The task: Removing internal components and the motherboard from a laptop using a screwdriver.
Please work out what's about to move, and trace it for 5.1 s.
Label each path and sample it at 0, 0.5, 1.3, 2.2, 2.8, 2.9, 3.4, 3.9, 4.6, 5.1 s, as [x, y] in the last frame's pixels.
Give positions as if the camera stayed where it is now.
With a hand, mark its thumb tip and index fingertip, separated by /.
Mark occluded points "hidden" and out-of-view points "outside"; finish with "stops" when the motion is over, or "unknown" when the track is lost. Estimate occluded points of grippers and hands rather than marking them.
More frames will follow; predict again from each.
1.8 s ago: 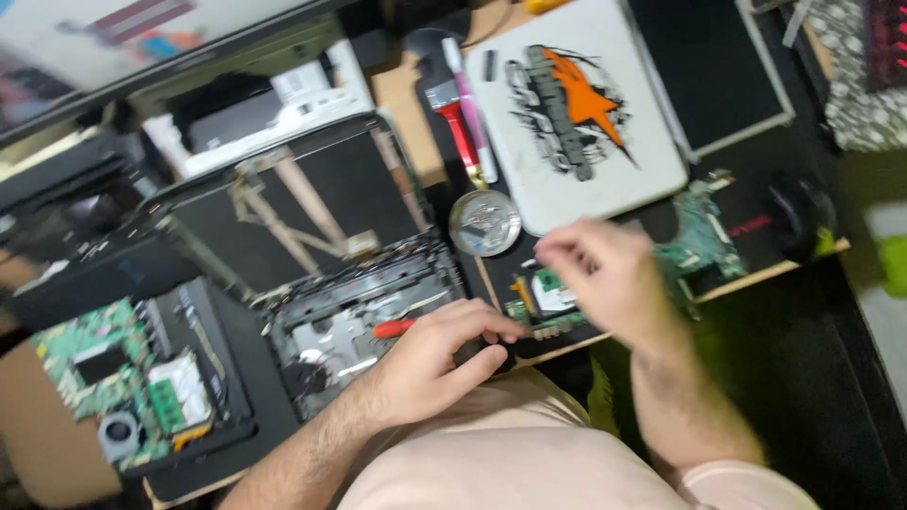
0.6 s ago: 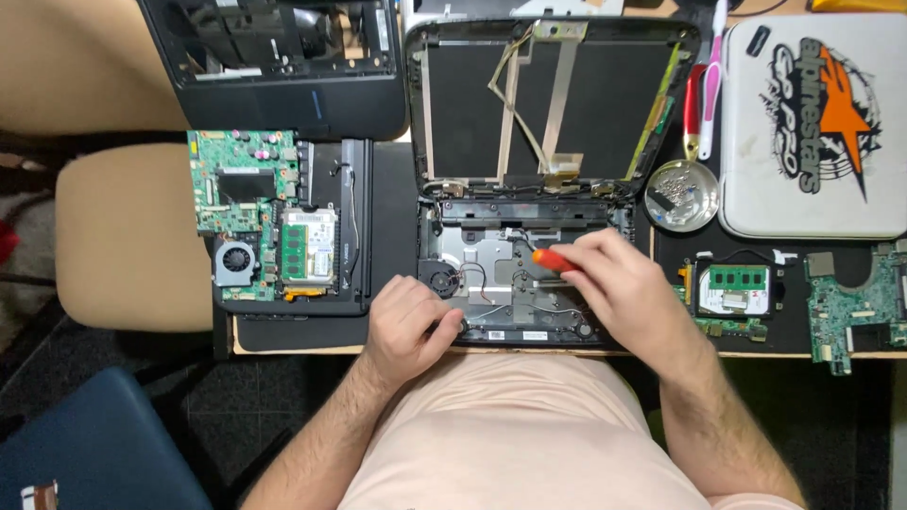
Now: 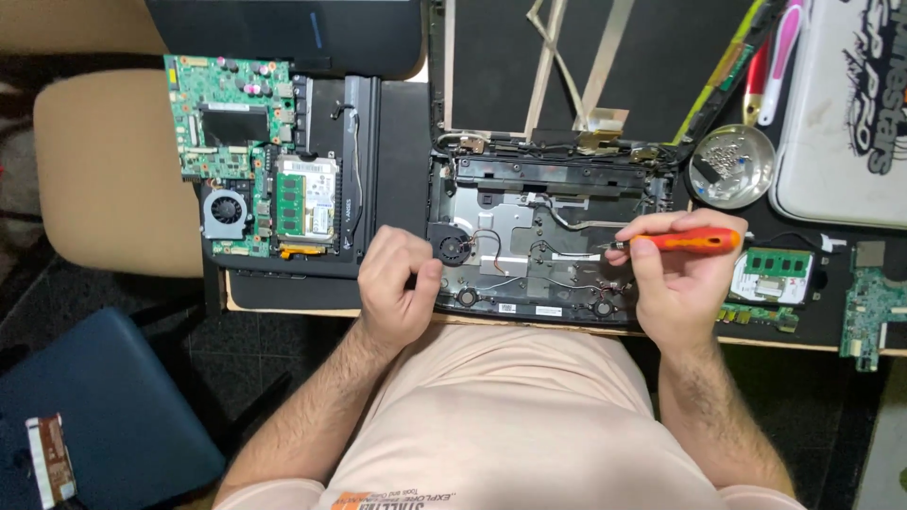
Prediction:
orange-handled screwdriver: [677, 242] [660, 206] [518, 203] [427, 202] [394, 224] [404, 228] [428, 218] [417, 218] [418, 211] [428, 211]
left hand: [436, 258]/[434, 280] [442, 234]/[448, 219] [416, 236]/[409, 218] [442, 258]/[442, 249] [442, 257]/[441, 253] [446, 260]/[440, 253] stops
right hand: [641, 237]/[681, 226] [641, 228]/[654, 214] [520, 225]/[562, 170] [442, 204]/[455, 175] [434, 222]/[396, 194] [428, 243]/[425, 187] [426, 229]/[439, 198] [448, 203]/[418, 208] [448, 205]/[426, 199] [456, 203]/[428, 172]

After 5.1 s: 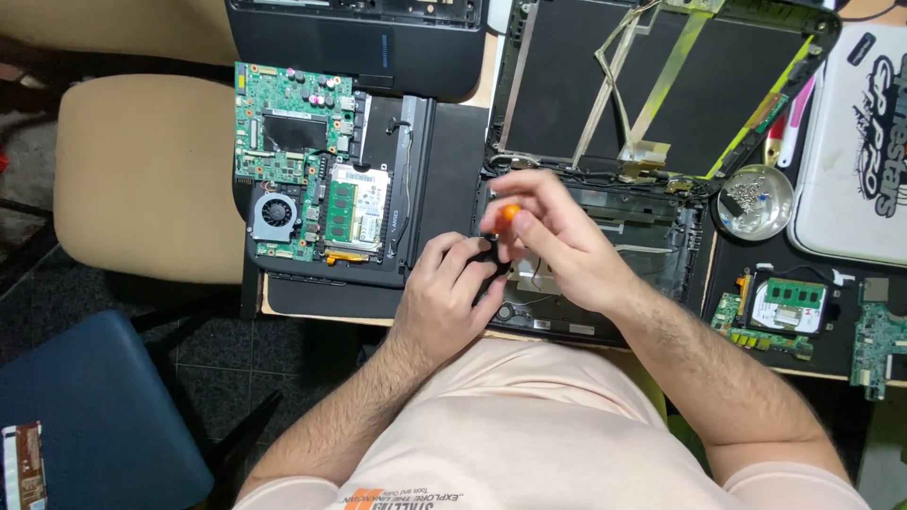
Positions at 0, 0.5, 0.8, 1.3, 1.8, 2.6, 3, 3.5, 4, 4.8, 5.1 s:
orange-handled screwdriver: [507, 217] [507, 218] [509, 225] [504, 215] [513, 223] [518, 212] [516, 211] [580, 213] [853, 198] [717, 235] [514, 270]
left hand: [499, 272]/[494, 267] [500, 271]/[493, 266] [500, 271]/[491, 266] [499, 271]/[492, 266] [505, 271]/[493, 265] [504, 272]/[493, 266] [503, 272]/[494, 264] [504, 272]/[497, 267] [507, 270]/[496, 268] [479, 283]/[468, 284] [483, 295]/[477, 284]
right hand: [520, 214]/[490, 184] [510, 214]/[493, 208] [495, 235]/[495, 212] [516, 214]/[481, 183] [493, 233]/[498, 213] [516, 215]/[508, 192] [517, 213]/[507, 192] [606, 206]/[593, 184] [799, 196]/[816, 186] [692, 233]/[681, 227] [500, 280]/[524, 247]

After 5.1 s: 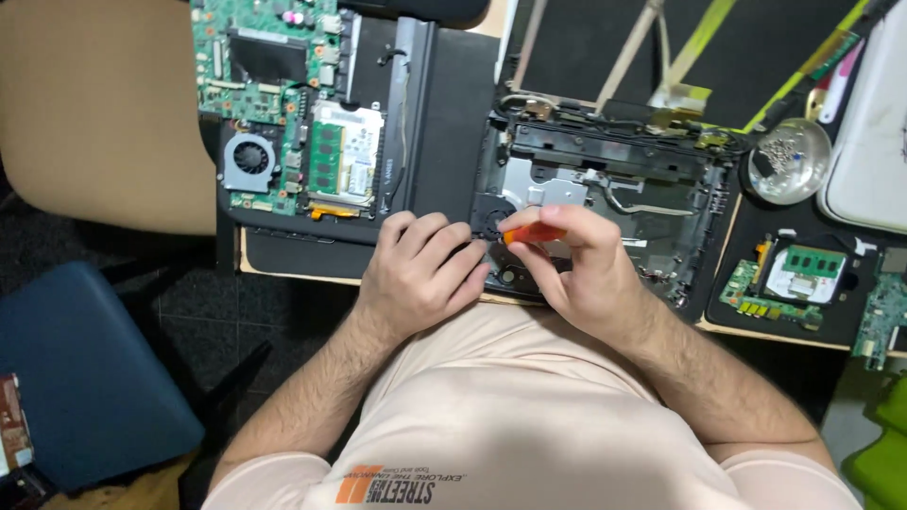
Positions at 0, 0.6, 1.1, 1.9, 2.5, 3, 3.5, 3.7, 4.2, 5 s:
orange-handled screwdriver: [527, 234] [501, 230] [483, 240] [492, 246] [496, 246] [501, 246] [494, 247] [503, 238] stops
right hand: [510, 244]/[542, 208] [493, 232]/[507, 209] [487, 260]/[481, 241] [501, 260]/[479, 221] [503, 242]/[471, 251] [479, 284]/[490, 228] [497, 243]/[471, 251] [491, 255]/[492, 216] [515, 225]/[486, 235] [517, 226]/[478, 213]

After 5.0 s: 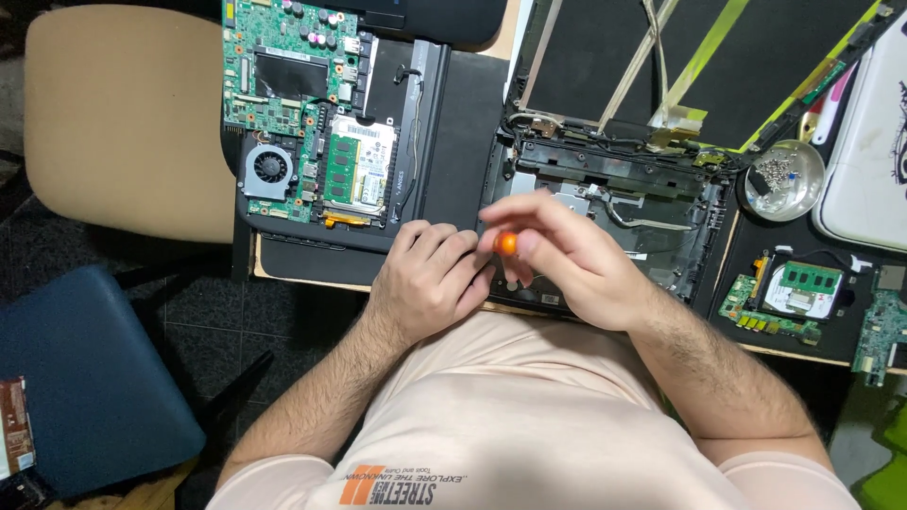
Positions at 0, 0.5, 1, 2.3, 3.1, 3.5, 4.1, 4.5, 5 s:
orange-handled screwdriver: [505, 244] [508, 237] [506, 237] [505, 233] [507, 238] [508, 240] [519, 216] [525, 214] [545, 223]
left hand: [494, 264]/[482, 259] [495, 263]/[487, 255] [492, 262]/[483, 261] [493, 263]/[486, 255] [491, 264]/[483, 256] [493, 264]/[485, 255] [494, 263]/[488, 252] [490, 258]/[483, 255] [492, 240]/[485, 247]
right hand: [523, 234]/[485, 221] [504, 242]/[490, 233] [506, 248]/[481, 207] [522, 225]/[490, 224] [498, 264]/[496, 207] [493, 260]/[493, 224] [546, 211]/[507, 198] [557, 205]/[520, 195] [576, 219]/[543, 203]

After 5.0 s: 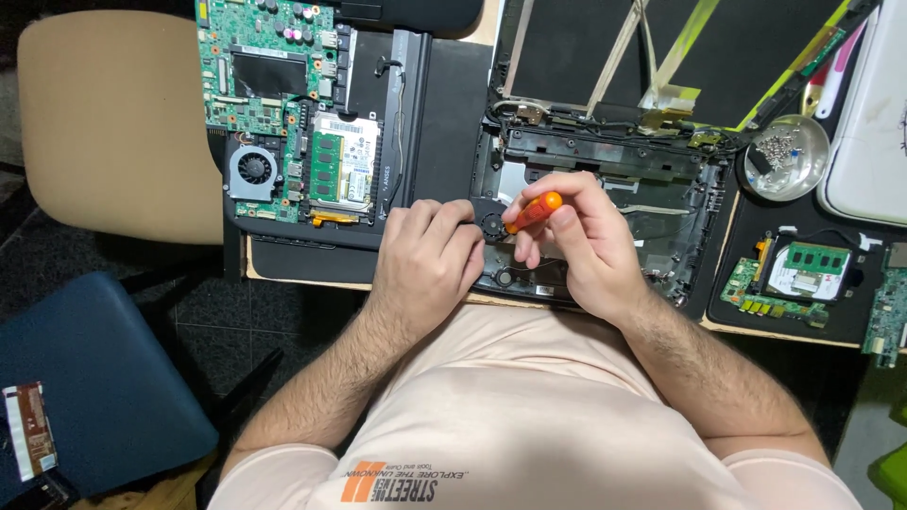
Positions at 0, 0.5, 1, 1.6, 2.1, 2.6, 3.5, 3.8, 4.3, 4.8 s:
orange-handled screwdriver: [531, 214] [582, 267] [614, 306] [839, 186] [764, 179] [612, 189] [601, 195] [601, 194] [597, 184] [599, 174]
left hand: [480, 234]/[474, 240] [509, 258]/[506, 261] [561, 277]/[556, 279] [537, 251]/[511, 263] [569, 264]/[565, 217] [559, 245]/[562, 212] [565, 250]/[559, 215] stops
right hand: [562, 209]/[529, 194] [540, 290]/[552, 246] [586, 285]/[576, 285] [818, 169]/[828, 176] [756, 166]/[729, 161] [593, 190]/[611, 171] [601, 197]/[611, 184] [583, 210]/[597, 176] [616, 173]/[581, 169] [603, 187]/[587, 150]

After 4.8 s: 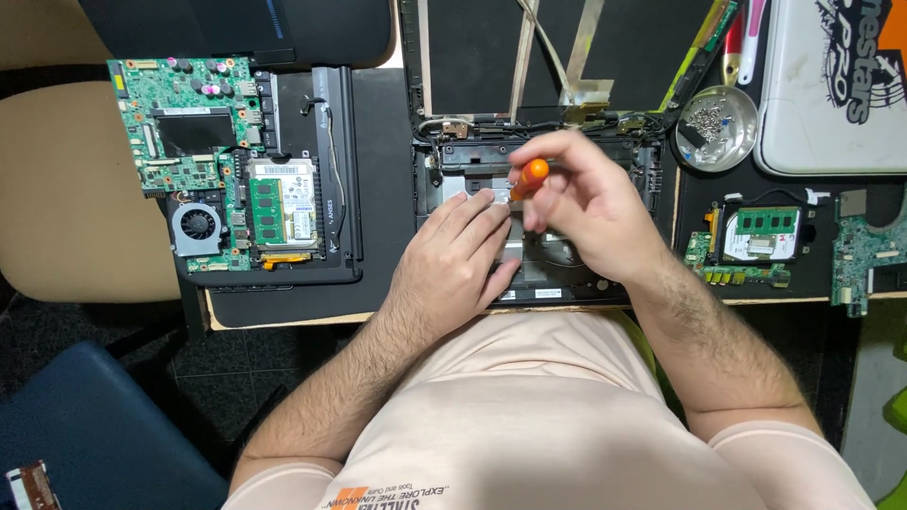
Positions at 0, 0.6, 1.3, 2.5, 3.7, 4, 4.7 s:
orange-handled screwdriver: [529, 178] [549, 178] [832, 105] [497, 225] [692, 205] [722, 240] outside
black cooling fan with silver heatsink plate: [472, 220] [472, 220] [472, 220] [471, 233] [582, 208] [618, 230] outside
left hand: [520, 257]/[508, 220] [518, 257]/[508, 220] [500, 258]/[486, 207] [448, 269]/[414, 199] [458, 263]/[425, 217] [476, 264]/[472, 243] [492, 232]/[466, 270]
right hand: [533, 192]/[515, 157] [576, 172]/[548, 149] [774, 108]/[799, 101] [499, 257]/[510, 211] [600, 250]/[667, 216] [633, 279]/[709, 241] [869, 264]/outside

